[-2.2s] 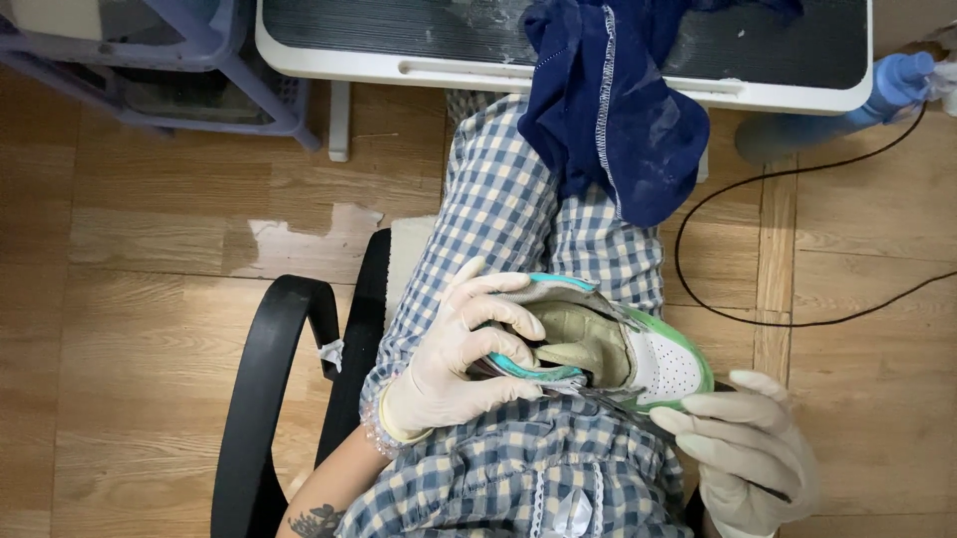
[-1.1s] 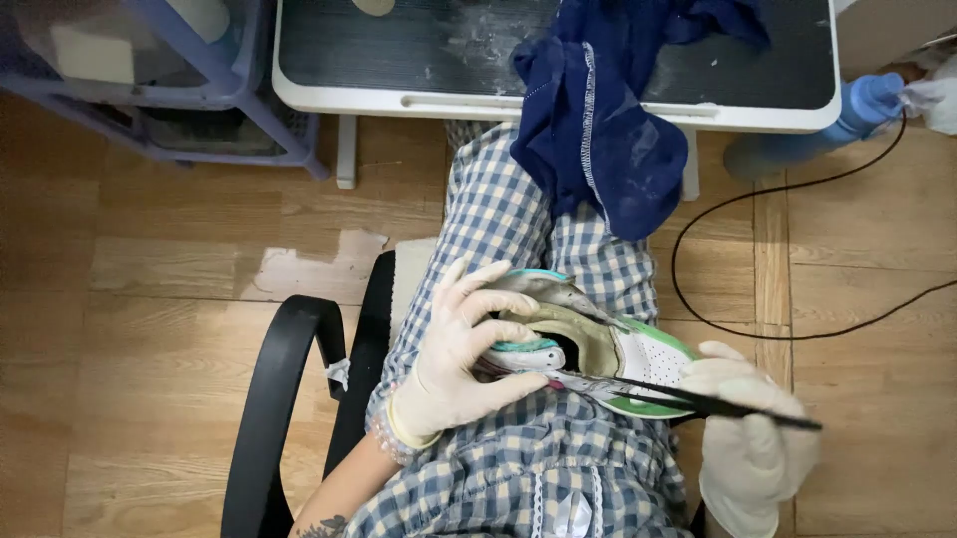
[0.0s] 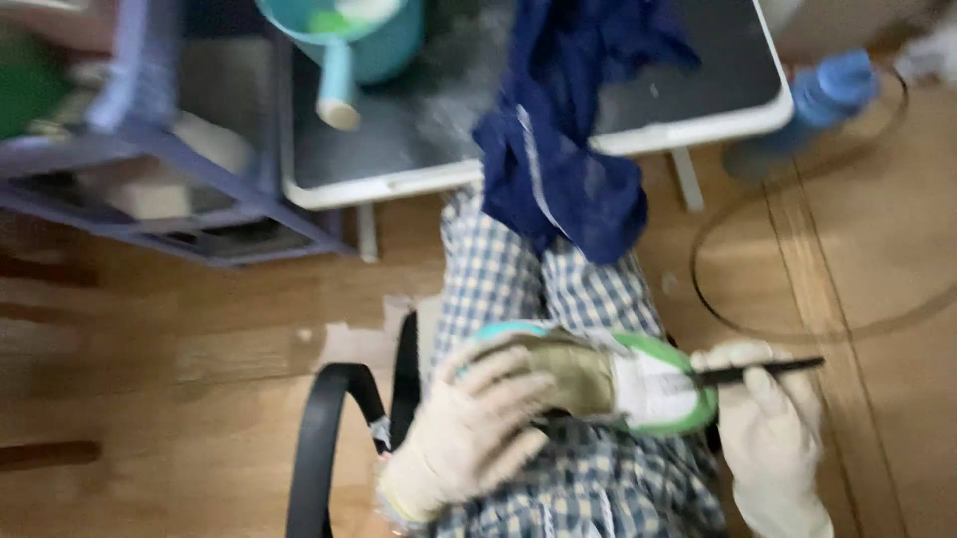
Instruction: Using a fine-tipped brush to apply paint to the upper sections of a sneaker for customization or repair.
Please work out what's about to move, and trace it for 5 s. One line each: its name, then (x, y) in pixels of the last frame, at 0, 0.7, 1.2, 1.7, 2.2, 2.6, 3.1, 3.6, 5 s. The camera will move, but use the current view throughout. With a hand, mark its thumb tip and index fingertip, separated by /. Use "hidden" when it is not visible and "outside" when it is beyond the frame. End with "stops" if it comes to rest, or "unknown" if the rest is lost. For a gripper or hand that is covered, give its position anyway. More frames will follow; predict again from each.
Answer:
white, green and pink sneaker: (583, 380) (595, 398) (602, 403) (607, 414) (579, 379) (579, 379) (578, 380) (581, 380) (587, 363)
black tweezers: (748, 372) (753, 341) (745, 333) (752, 342) (676, 389) (665, 397) (692, 405) (693, 421) (743, 364)
left hand: (542, 432)/(558, 391) (628, 434)/(652, 398) (615, 439)/(586, 415) (564, 429)/(582, 408) (516, 435)/(479, 424) (506, 436)/(469, 425) (500, 439)/(465, 428) (500, 443)/(467, 430) (539, 407)/(512, 412)
right hand: (756, 373)/(733, 358) (772, 333)/(753, 318) (762, 329)/(743, 313) (765, 339)/(746, 329) (683, 389)/(655, 367) (653, 406)/(652, 386) (680, 411)/(666, 394) (671, 418)/(663, 406) (770, 369)/(755, 350)

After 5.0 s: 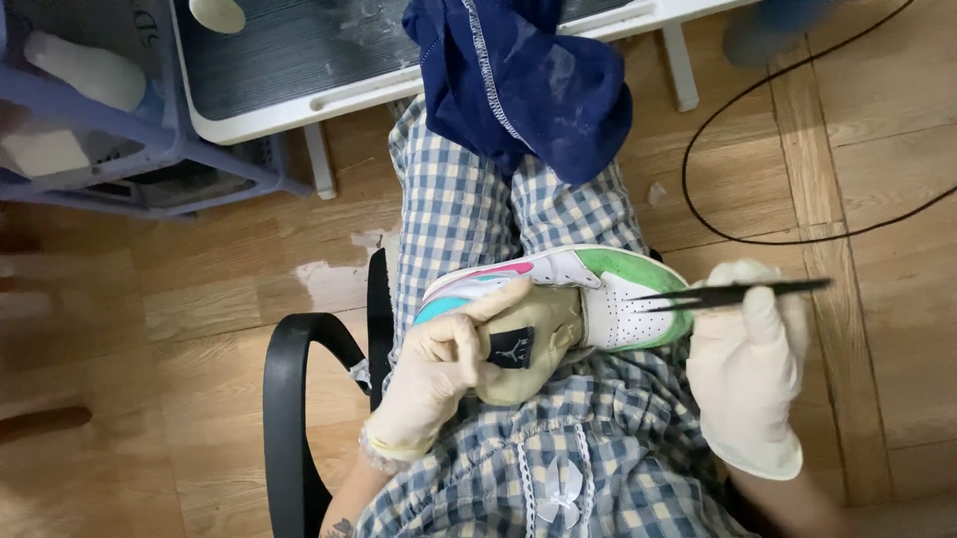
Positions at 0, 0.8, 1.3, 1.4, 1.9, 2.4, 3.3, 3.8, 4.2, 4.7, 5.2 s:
black tweezers: (730, 294) (632, 352) (635, 339) (634, 340) (638, 341) (621, 337) (629, 353) (630, 342) (634, 353) (639, 368) (627, 356)
left hand: (499, 361)/(466, 372) (527, 365)/(550, 336) (547, 365)/(547, 327) (546, 365)/(547, 328) stops
right hand: (760, 300)/(744, 277) (625, 357)/(605, 343) (594, 345)/(579, 333) (593, 350)/(576, 336) (593, 354)/(576, 334) (592, 349)/(574, 331) (587, 358)/(571, 345) (590, 350)/(568, 337) (591, 359)/(573, 347) stops

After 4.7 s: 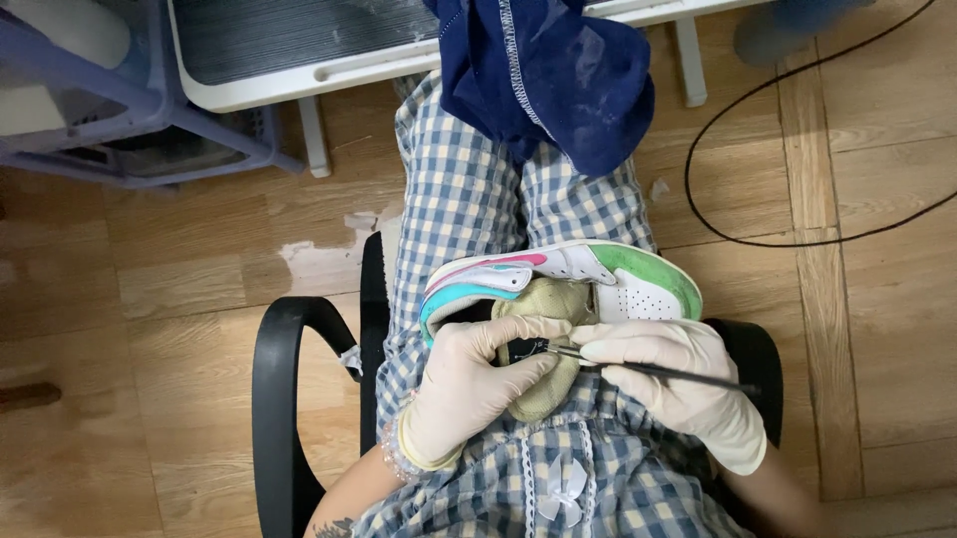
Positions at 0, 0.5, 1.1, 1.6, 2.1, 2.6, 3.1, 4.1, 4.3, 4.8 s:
white, green and pink sneaker: (559, 303) (561, 306) (561, 305) (561, 305) (562, 306) (563, 306) (561, 307) (563, 306) (567, 307) (590, 290)
black tweezers: (658, 371) (646, 358) (658, 372) (658, 380) (656, 364) (654, 349) (677, 349) (738, 375) (811, 366) (908, 378)
left hand: (552, 357)/(560, 327) (554, 357)/(560, 328) (552, 356)/(561, 329) (553, 358)/(560, 329) (554, 359)/(561, 329) (553, 359)/(560, 331) (552, 361)/(559, 331) (536, 389)/(547, 282) (525, 376)/(546, 293) (483, 356)/(492, 285)
right hand: (604, 368)/(585, 352) (604, 361)/(583, 347) (603, 368)/(583, 354) (606, 373)/(583, 355) (606, 364)/(583, 350) (606, 354)/(582, 343) (634, 352)/(613, 341) (689, 391)/(663, 361) (767, 372)/(744, 347) (891, 390)/(877, 356)

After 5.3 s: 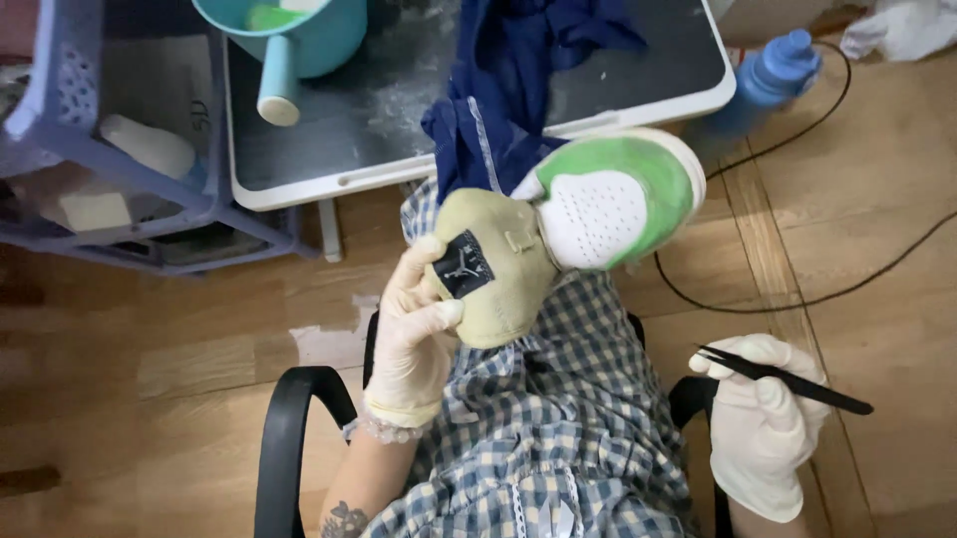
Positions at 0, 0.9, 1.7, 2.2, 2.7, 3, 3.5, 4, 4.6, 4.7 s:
white, green and pink sneaker: (556, 239) (541, 235) (510, 199) (512, 226) (486, 227) (493, 228) (510, 225) stops
black tweezers: (785, 380) (670, 305) (639, 266) (703, 323) (686, 335) (670, 328) (615, 351) (596, 372) (591, 364) (607, 342)
left hand: (461, 306)/(442, 246) (466, 334)/(455, 307) (510, 314)/(475, 270) (440, 295)/(445, 263) (416, 279)/(428, 246) (420, 281)/(435, 249) (432, 279)/(434, 261) stops
right hand: (763, 385)/(748, 351) (645, 299)/(620, 281) (624, 268)/(588, 268) (685, 326)/(657, 307) (667, 338)/(643, 315) (648, 331)/(626, 308) (579, 346)/(576, 318) (564, 350)/(553, 336) (562, 347)/(554, 331) (574, 335)/(562, 321)

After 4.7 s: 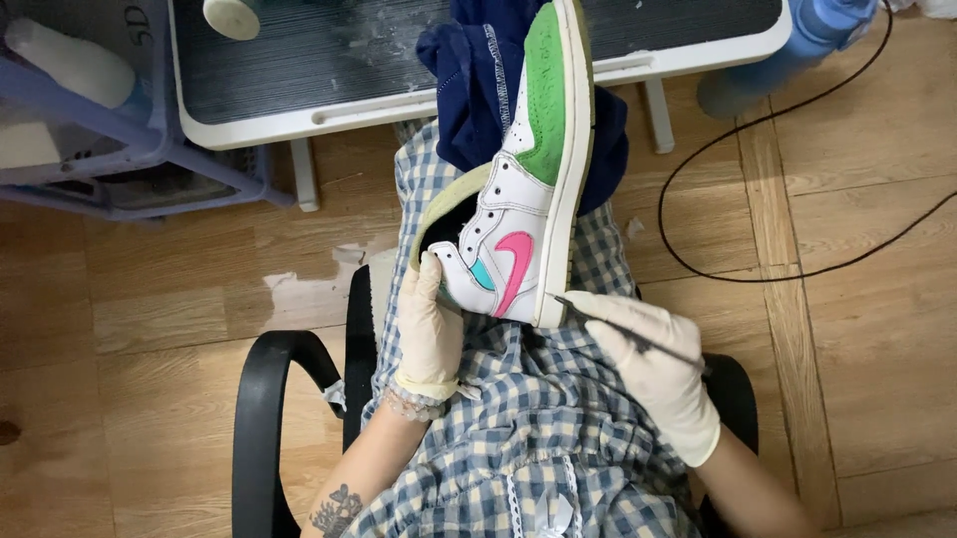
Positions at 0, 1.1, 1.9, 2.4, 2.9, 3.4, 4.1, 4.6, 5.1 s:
white, green and pink sneaker: (517, 190) (518, 190) (517, 189) (518, 189) (520, 192) (522, 206) (529, 230) (522, 225) (528, 217)
black tweezers: (628, 333) (625, 366) (630, 334) (632, 306) (662, 319) (654, 292) (641, 309) (633, 310) (630, 299)
left hand: (425, 245)/(433, 230) (429, 249)/(435, 231) (426, 242)/(432, 224) (426, 243)/(434, 229) (431, 242)/(438, 228) (431, 250)/(438, 224) (439, 273)/(444, 230) (437, 271)/(442, 227) (452, 268)/(432, 223)
right hand: (590, 323)/(578, 306) (578, 341)/(572, 324) (588, 326)/(577, 312) (595, 304)/(584, 290) (617, 313)/(613, 291) (639, 304)/(661, 254) (590, 330)/(672, 273) (584, 325)/(666, 275) (580, 315)/(669, 257)

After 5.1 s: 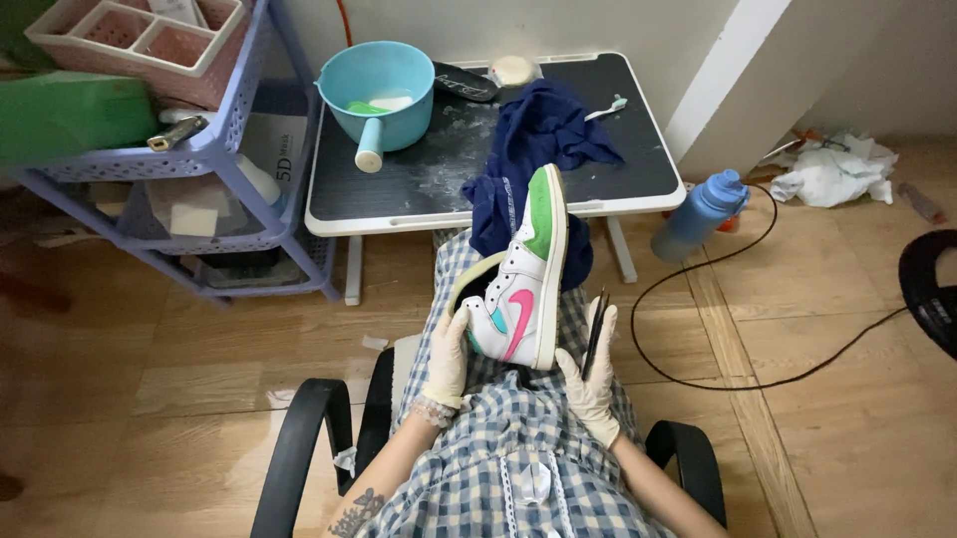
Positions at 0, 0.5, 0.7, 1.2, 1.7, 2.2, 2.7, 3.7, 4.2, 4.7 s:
white, green and pink sneaker: (523, 278) (543, 290) (547, 279) (514, 250) (510, 260) (511, 268) (509, 271) (455, 279) (461, 264) (463, 264)
black tweezers: (594, 335) (592, 335) (593, 334) (592, 334) (587, 331) (579, 332) (574, 338) (522, 331) (494, 327) (489, 328)
left hand: (471, 307)/(458, 281) (519, 342)/(505, 315) (511, 358)/(506, 341) (471, 307)/(465, 296) (463, 250)/(455, 251) (469, 261)/(460, 263) (469, 262)/(462, 269) (408, 289)/(410, 289) (455, 301)/(441, 296) (466, 309)/(430, 284)
right hand: (560, 347)/(616, 304) (558, 349)/(611, 309) (565, 349)/(611, 311) (571, 346)/(610, 310) (565, 343)/(603, 303) (558, 347)/(591, 307) (556, 346)/(586, 305) (554, 262)/(575, 227) (482, 332)/(481, 298) (483, 327)/(469, 293)

